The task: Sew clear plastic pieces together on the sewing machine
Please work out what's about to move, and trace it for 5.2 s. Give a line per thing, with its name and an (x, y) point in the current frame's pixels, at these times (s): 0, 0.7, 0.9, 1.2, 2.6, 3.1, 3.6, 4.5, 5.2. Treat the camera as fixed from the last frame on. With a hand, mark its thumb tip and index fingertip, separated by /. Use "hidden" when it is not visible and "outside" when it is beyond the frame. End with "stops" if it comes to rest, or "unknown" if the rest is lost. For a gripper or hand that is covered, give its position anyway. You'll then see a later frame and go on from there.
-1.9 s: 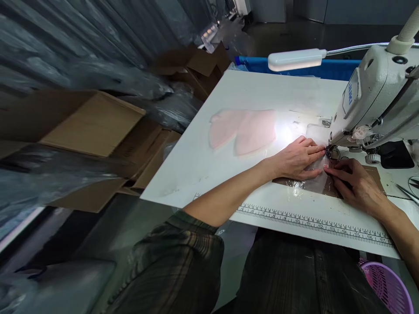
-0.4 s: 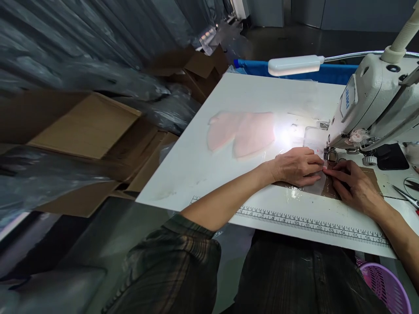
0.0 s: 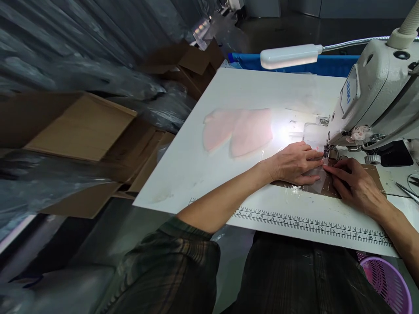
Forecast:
translucent plastic piece: (315, 166) (314, 149) (314, 145) (313, 145) (312, 140) (309, 133) (307, 126) (306, 124) (297, 129)
left hand: (318, 177)/(321, 166) (321, 164)/(316, 167) (321, 170)/(315, 174) (318, 175)/(316, 173) (320, 170)/(321, 153) (320, 168)/(327, 141) (318, 154)/(320, 134) (313, 141)/(311, 142) (297, 142)/(301, 133)
right hand: (333, 176)/(322, 168) (331, 173)/(321, 161) (332, 173)/(321, 161) (332, 175)/(320, 165) (342, 157)/(344, 163) (345, 162)/(344, 160) unknown

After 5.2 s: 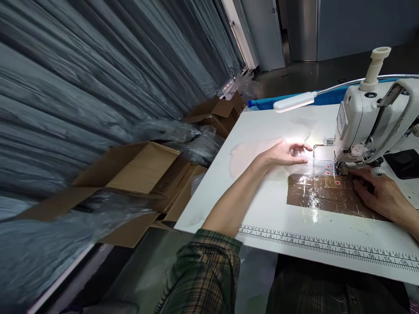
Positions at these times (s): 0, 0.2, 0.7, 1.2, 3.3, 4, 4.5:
translucent plastic piece: (306, 150) (305, 152) (307, 165) (318, 167) (316, 184) (311, 187) (323, 195)
blue thread snips: hidden hidden hidden hidden hidden (328, 178) (319, 186)
left hand: (308, 161)/(311, 153) (302, 160)/(306, 148) (315, 163)/(317, 157) (324, 175)/(325, 160) (318, 186)/(324, 173) (342, 228)/(344, 223) (343, 229)/(336, 223)

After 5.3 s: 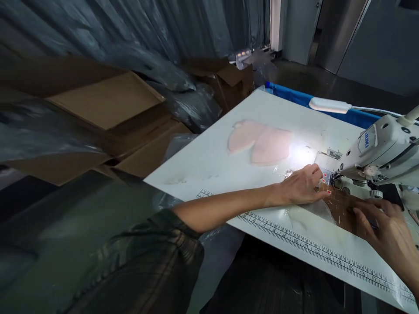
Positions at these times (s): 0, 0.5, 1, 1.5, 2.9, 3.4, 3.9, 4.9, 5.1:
translucent plastic piece: (317, 204) (309, 191) (311, 187) (311, 193) (311, 185) (310, 178) (311, 189) (319, 187) (319, 187)
blue thread snips: (370, 218) (381, 227) stops
left hand: (328, 193)/(318, 182) (314, 181)/(311, 186) (313, 173)/(309, 177) (315, 183)/(310, 186) (323, 167)/(323, 170) (320, 155)/(319, 158) (319, 187)/(322, 183) (327, 178)/(331, 175) (327, 177)/(331, 174)
right hand: (355, 211)/(352, 206) (315, 186)/(312, 188) (318, 181)/(316, 192) (317, 187)/(311, 187) unknown

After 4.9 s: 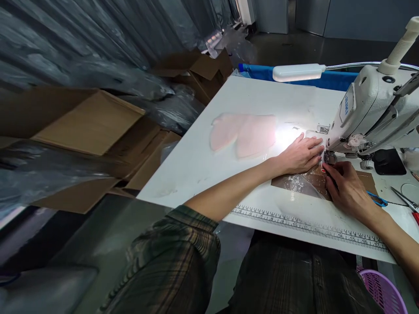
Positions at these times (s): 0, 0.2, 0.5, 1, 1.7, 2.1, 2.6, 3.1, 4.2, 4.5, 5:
translucent plastic piece: (313, 167) (312, 167) (310, 165) (311, 162) (312, 151) (298, 178) (302, 182) (309, 179) (310, 175) (310, 185) (313, 179)
blue thread snips: (376, 199) (376, 199) (376, 199) (376, 199) (377, 188) (379, 187) (379, 187) (389, 202) stops
left hand: (319, 157)/(324, 152) (319, 156)/(324, 151) (315, 157)/(322, 158) (313, 164)/(322, 165) (317, 146)/(318, 144) (316, 182)/(302, 181) (318, 176)/(320, 169) (315, 170)/(315, 166) (320, 175)/(323, 167) (316, 180)/(320, 187) (317, 181)/(317, 183)
right hand: (326, 176)/(320, 164) (326, 175)/(320, 163) (326, 175)/(321, 164) (326, 176)/(323, 165) (361, 194)/(355, 184) (365, 192)/(361, 181) (365, 191)/(361, 181) (332, 186)/(325, 171) (325, 170)/(331, 172) (322, 184)/(324, 187) (341, 183)/(338, 177)

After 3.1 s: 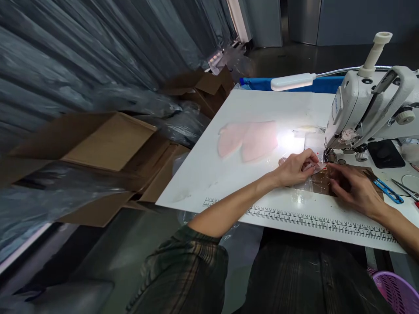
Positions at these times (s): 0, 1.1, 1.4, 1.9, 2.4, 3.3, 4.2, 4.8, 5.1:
translucent plastic piece: (310, 176) (311, 172) (311, 181) (314, 176) (313, 177) (314, 173) (317, 172) (317, 186) (323, 184)
left hand: (315, 168)/(315, 164) (320, 171)/(323, 164) (317, 176)/(321, 182) (318, 177)/(318, 180) (320, 177)/(320, 179) (318, 180)/(318, 183) (315, 185)/(308, 181) (310, 183)/(307, 186) (302, 188)/(303, 194)
right hand: (333, 180)/(325, 167) (325, 166)/(331, 168) (323, 179)/(324, 182) (341, 176)/(338, 172) (322, 175)/(324, 177) (325, 174)/(331, 176) (346, 161)/(348, 173) (328, 178)/(334, 182) (343, 167)/(348, 174)

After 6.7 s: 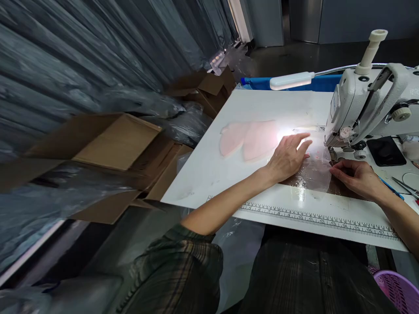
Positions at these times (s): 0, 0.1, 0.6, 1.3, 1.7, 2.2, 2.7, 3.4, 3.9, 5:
translucent plastic piece: (316, 167) (317, 168) (314, 165) (314, 153) (314, 154) (316, 166) (322, 173) (315, 164) (313, 162) (316, 164)
left hand: (309, 152)/(311, 147) (315, 163)/(318, 159) (322, 176)/(319, 170) (324, 172)/(319, 176) (320, 172)/(318, 176) (318, 164)/(319, 166) (328, 184)/(319, 183) (325, 189)/(318, 189) (315, 173)/(315, 177) (320, 191)/(316, 194)
right hand: (326, 168)/(331, 174) (324, 169)/(330, 174) (353, 170)/(353, 174) (306, 259)/(316, 256) (320, 182)/(314, 172) (318, 183)/(314, 181) unknown

